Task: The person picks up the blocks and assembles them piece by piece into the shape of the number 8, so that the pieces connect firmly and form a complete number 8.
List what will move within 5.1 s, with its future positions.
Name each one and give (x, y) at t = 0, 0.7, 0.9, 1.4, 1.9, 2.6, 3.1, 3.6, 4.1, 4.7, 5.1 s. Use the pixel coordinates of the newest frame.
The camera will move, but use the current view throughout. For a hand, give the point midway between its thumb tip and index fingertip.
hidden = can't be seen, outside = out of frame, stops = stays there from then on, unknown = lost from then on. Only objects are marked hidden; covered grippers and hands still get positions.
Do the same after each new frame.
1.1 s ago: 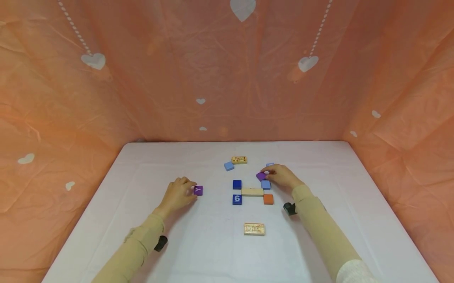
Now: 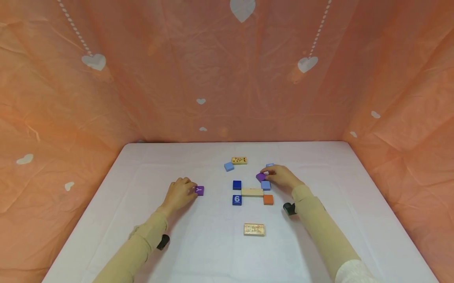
purple square block with white Y: (199, 190) (210, 185) (213, 183) (223, 179) (229, 177) (237, 175) stops
left hand: (194, 191) (205, 185) (209, 183) (218, 179) (224, 178) (232, 177) stops

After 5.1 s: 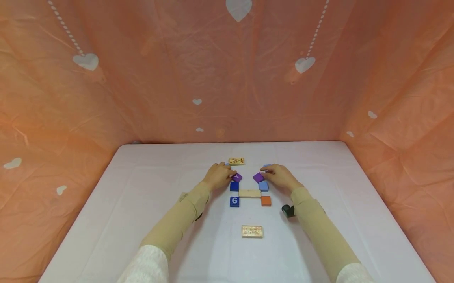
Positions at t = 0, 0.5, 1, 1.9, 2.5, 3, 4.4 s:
wooden rectangular block with dark print: (236, 161) (236, 161) (236, 161) (236, 161) (236, 161) (236, 161) (245, 167)
right hand: (259, 173) (264, 170) (268, 169) (252, 164) (242, 164) (242, 166) (251, 171)

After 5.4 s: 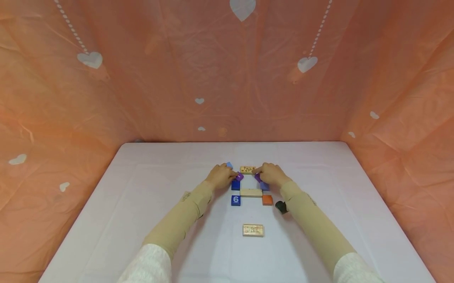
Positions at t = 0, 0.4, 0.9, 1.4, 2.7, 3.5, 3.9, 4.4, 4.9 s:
light blue square block with white marking: hidden hidden hidden hidden (269, 168) (273, 173) (276, 179) (279, 189) (280, 201)
right hand: (254, 175) (255, 175) (254, 175) (254, 175) (270, 167) (274, 173) (276, 178) (279, 188) (280, 200)

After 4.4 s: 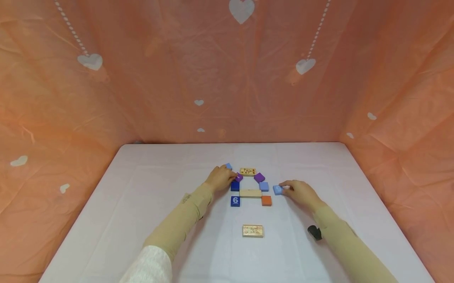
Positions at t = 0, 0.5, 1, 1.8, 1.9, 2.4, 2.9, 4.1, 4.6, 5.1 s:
light blue square block with white marking: (278, 189) (279, 202) (276, 210) (266, 212) stops
left hand: (234, 177) (234, 178) (234, 178) (234, 177) (234, 177) (234, 176) (231, 173) (221, 170) stops
right hand: (278, 189) (279, 201) (276, 210) (267, 214) stops

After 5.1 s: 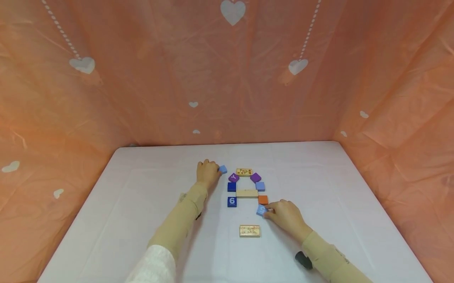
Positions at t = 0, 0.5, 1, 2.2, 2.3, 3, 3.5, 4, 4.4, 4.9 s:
plain light blue square block: (223, 169) (220, 175) (220, 180) (219, 208) (219, 210) (231, 215) (234, 213) stops
left hand: (217, 172) (214, 178) (212, 184) (213, 210) (214, 212) (225, 218) (229, 217) stops

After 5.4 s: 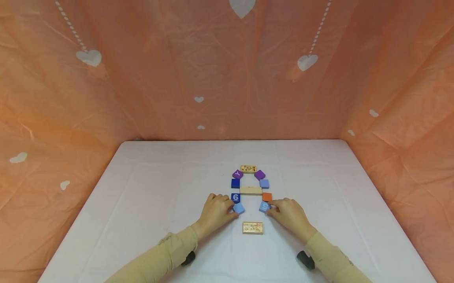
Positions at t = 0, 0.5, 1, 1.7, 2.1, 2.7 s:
wooden rectangular block with faint red print: (253, 227) (253, 227) (253, 227) (253, 224) (253, 218) (253, 216)
right hand: (265, 209) (263, 210) (254, 223) (252, 224) (253, 219) (253, 217)

